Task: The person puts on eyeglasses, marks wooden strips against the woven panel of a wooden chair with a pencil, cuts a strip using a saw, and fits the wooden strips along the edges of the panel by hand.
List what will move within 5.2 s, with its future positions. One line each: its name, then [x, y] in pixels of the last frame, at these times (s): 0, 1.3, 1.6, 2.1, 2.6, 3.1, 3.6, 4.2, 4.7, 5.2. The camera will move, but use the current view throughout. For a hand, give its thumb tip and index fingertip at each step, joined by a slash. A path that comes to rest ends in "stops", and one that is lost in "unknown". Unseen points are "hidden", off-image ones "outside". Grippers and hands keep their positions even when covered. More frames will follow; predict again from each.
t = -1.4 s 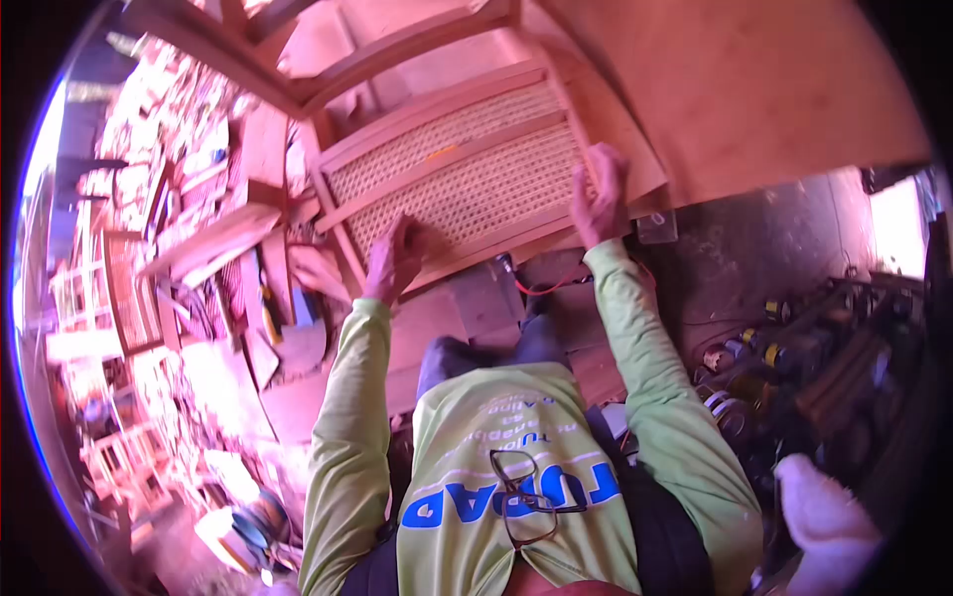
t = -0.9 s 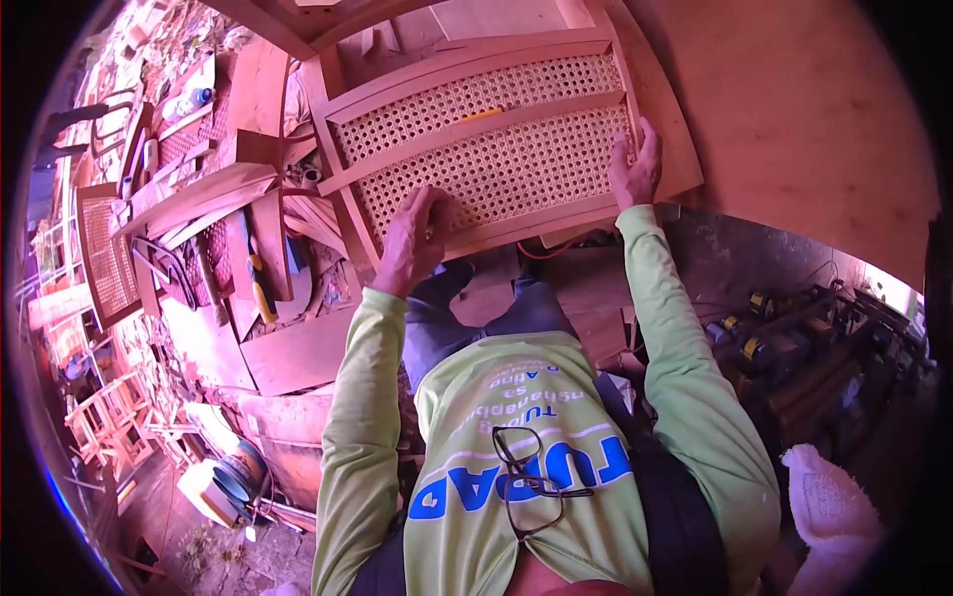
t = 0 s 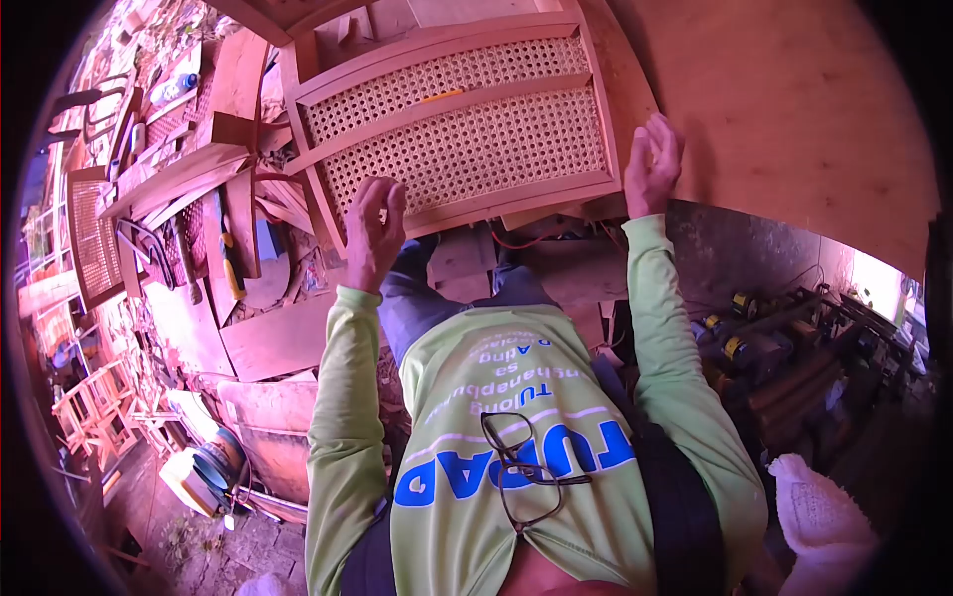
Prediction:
black-framed eyeglasses: [521, 468] [521, 468] [530, 470] [514, 461] [475, 344] [502, 256] [505, 230] [490, 316] [555, 437] [529, 391]
left hand: [397, 188]/[397, 189] [463, 525]/[533, 514] [474, 510]/[531, 502] [482, 504]/[527, 505] [418, 579]/[558, 542] [435, 316]/[489, 287] [423, 324]/[426, 287] [287, 432]/[254, 404] [351, 556]/[281, 585] [302, 513]/[262, 506]
right hand: [636, 131]/[648, 117] [584, 198]/[574, 175] [580, 210]/[573, 191] [661, 179]/[649, 165] unknown

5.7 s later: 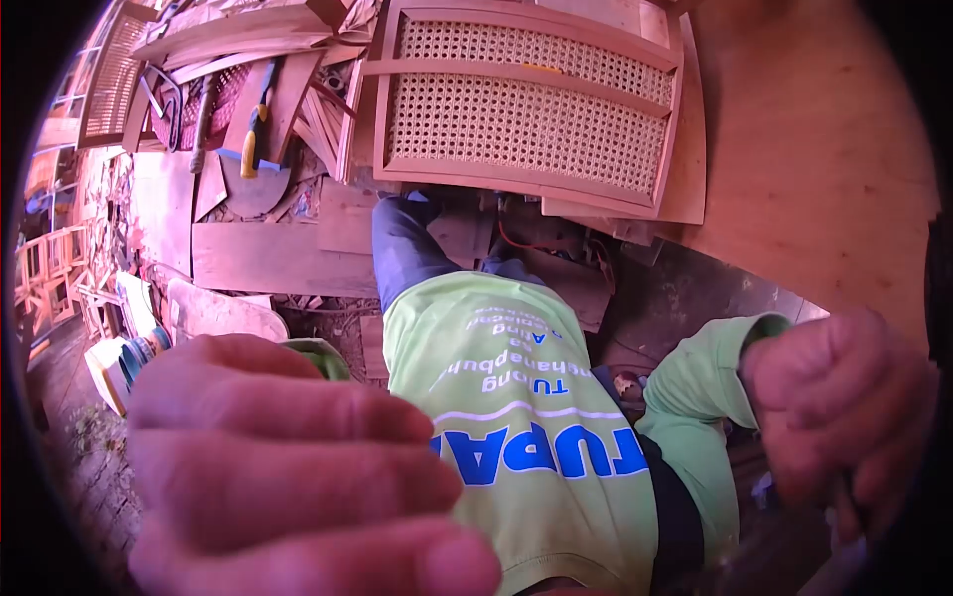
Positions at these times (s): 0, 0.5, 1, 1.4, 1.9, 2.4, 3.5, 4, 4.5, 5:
short yellow pencil: [542, 67] [542, 67] [534, 64] hidden hidden hidden hidden [549, 75] [551, 94] [552, 108]
thin wooden strip with angled tip: hidden hidden hidden hidden hidden [209, 70] [242, 83] [339, 161] [376, 225] [392, 218]
right hand: [824, 526]/[846, 512] [803, 74]/[824, 71] [540, 75]/[536, 58] [561, 38]/[555, 34] [488, 27]/[476, 20] unknown

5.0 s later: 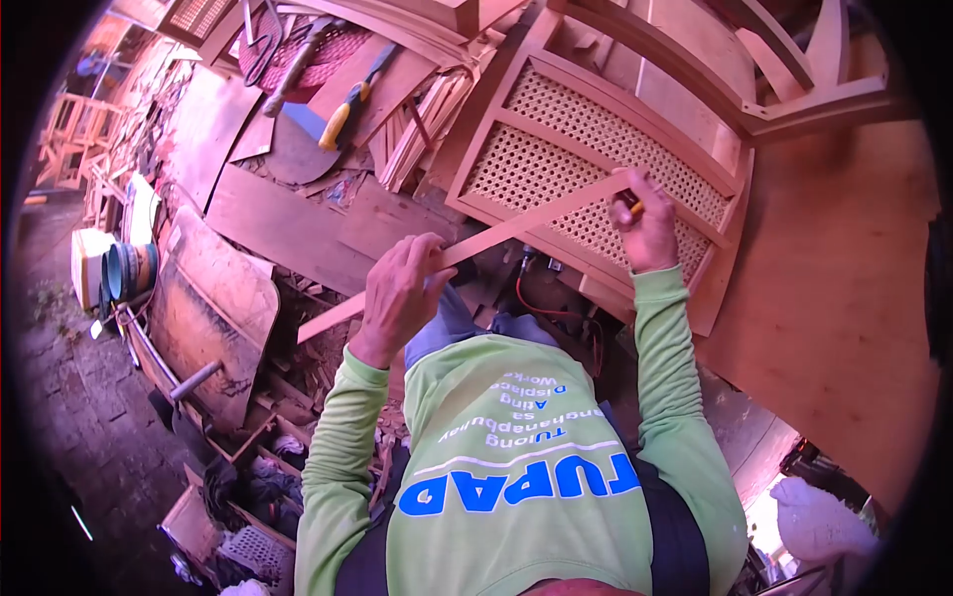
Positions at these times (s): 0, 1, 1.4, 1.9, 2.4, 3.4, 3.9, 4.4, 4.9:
short yellow pencil: [634, 206] hidden hidden hidden hidden hidden hidden hidden [602, 105]
thin wooden strip: [596, 158] [596, 158] [596, 158] [597, 151] [597, 146] [612, 171] [639, 170] [660, 166] [642, 129]
thin wooden strip with angled tip: [465, 250] [547, 243] [522, 214] [426, 252] [425, 254] [455, 239] [403, 215] [460, 195] [478, 171]
left hand: [445, 269]/[437, 245] [474, 291]/[487, 293] [458, 280]/[472, 271] [430, 269]/[423, 249] [437, 264]/[433, 250] [439, 251]/[444, 238] [397, 259]/[392, 229] [448, 235]/[451, 200] [464, 224]/[469, 189]
right hand: [632, 173]/[620, 176] [646, 178]/[642, 182] [630, 160]/[625, 157] [603, 164]/[604, 155] [608, 162]/[608, 149] [600, 167]/[605, 160] [621, 174]/[629, 163] [633, 148]/[640, 134] [602, 104]/[599, 94]

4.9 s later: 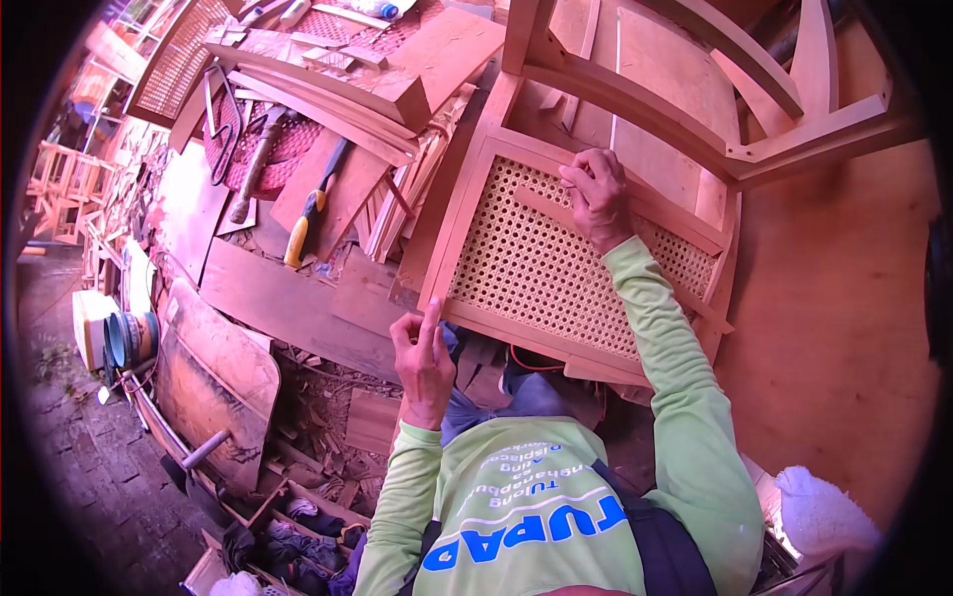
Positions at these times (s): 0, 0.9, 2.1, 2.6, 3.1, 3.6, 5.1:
short yellow pencil: [570, 185] hidden [537, 166] [520, 191] [450, 256] [421, 290] [575, 223]
thin wooden strip with angled tip: [444, 277] [443, 275] [443, 273] [432, 297] [429, 316] [427, 317] [432, 306]
left hand: [436, 332]/[436, 301] [436, 323]/[438, 288] [436, 320]/[428, 299] [433, 320]/[418, 309] [436, 323]/[414, 322] [434, 324]/[413, 323] [435, 327]/[420, 317]
right hand: [570, 183]/[565, 173] [590, 180]/[574, 148] [539, 165]/[531, 149] [518, 185]/[500, 152] [447, 273]/[431, 261] [426, 293]/[418, 288] [583, 232]/[571, 220]

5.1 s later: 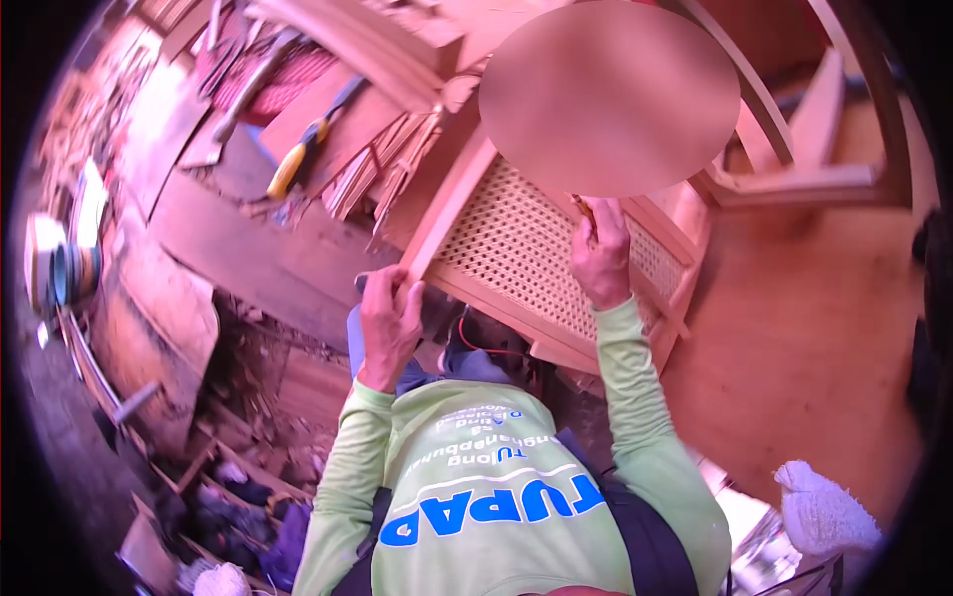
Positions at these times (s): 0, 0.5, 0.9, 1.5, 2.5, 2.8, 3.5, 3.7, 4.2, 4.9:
short yellow pencil: [582, 207] [641, 236] [847, 369] [777, 349] [632, 292] [613, 287] hidden hidden hidden hidden
thin wooden strip: [640, 283] [658, 249] [814, 354] [717, 332] [661, 310] [663, 310] [620, 286] [609, 280] [638, 303] [583, 285]
thin wooden strip with angled tip: [417, 265] [411, 255] [524, 280] [563, 268] [587, 283] [584, 278] [490, 241] [483, 241] [510, 258] [433, 243]
left hand: [417, 287]/[403, 275] [367, 325]/[361, 314] [527, 288]/[535, 282] [527, 249]/[537, 226] [589, 285]/[606, 271] [590, 267]/[593, 265] [443, 233]/[450, 224] [448, 242]/[465, 218] [486, 256]/[499, 247] [424, 248]/[434, 232]
right hand: [587, 217]/[580, 203] [642, 243]/[644, 242] [835, 363]/[846, 336] [766, 344]/[767, 324] [630, 306]/[638, 299] [598, 301]/[615, 287] [597, 284]/[602, 267] [581, 282]/[585, 260] [585, 295]/[579, 274] [518, 274]/[520, 257]

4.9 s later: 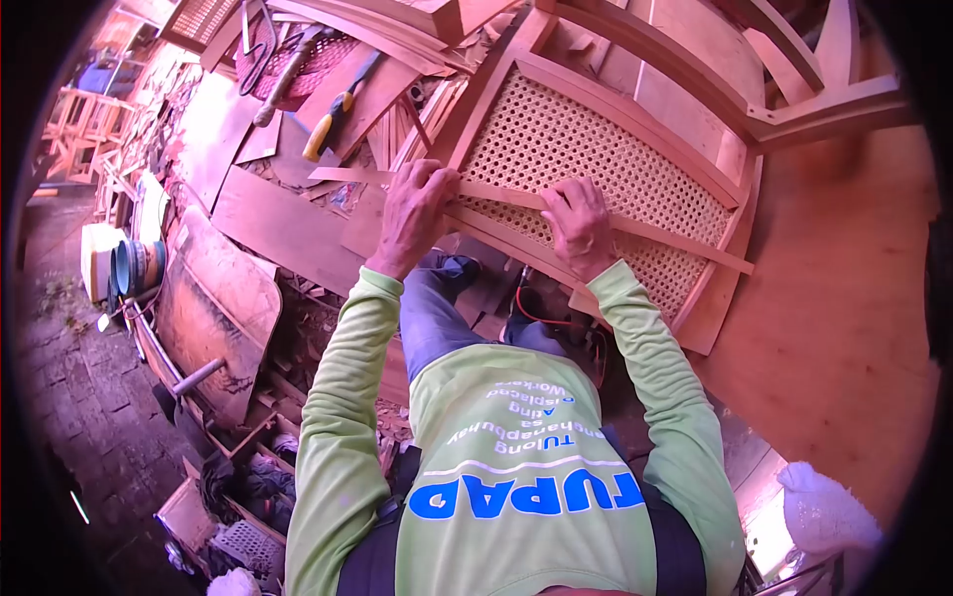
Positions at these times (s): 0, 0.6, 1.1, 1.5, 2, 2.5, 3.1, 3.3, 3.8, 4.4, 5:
thin wooden strip: [610, 221] [603, 271] [592, 270] [577, 269] [577, 269] [634, 288] [648, 295] [652, 296] [637, 294] [601, 274] [609, 276]
thin wooden strip with angled tip: [454, 186] [453, 216] [447, 216] [434, 214] [432, 212] [489, 233] [509, 240] [510, 241] [481, 228] [448, 206] [450, 211]
left hand: [447, 192]/[454, 175] [434, 221]/[447, 205] [463, 236]/[472, 217] [460, 234]/[466, 216] [462, 232]/[465, 217] [612, 288]/[623, 273] [606, 281]/[610, 271] [607, 281]/[610, 273] [617, 295]/[633, 282] [624, 284]/[623, 275] [622, 287]/[624, 277]
right hand: [544, 215]/[543, 195] [533, 256]/[535, 239] [533, 257]/[535, 241] [536, 258]/[534, 240] [537, 257]/[535, 240] [526, 254]/[538, 239] [523, 242]/[534, 226] [523, 244]/[535, 226] [525, 253]/[533, 236] stops

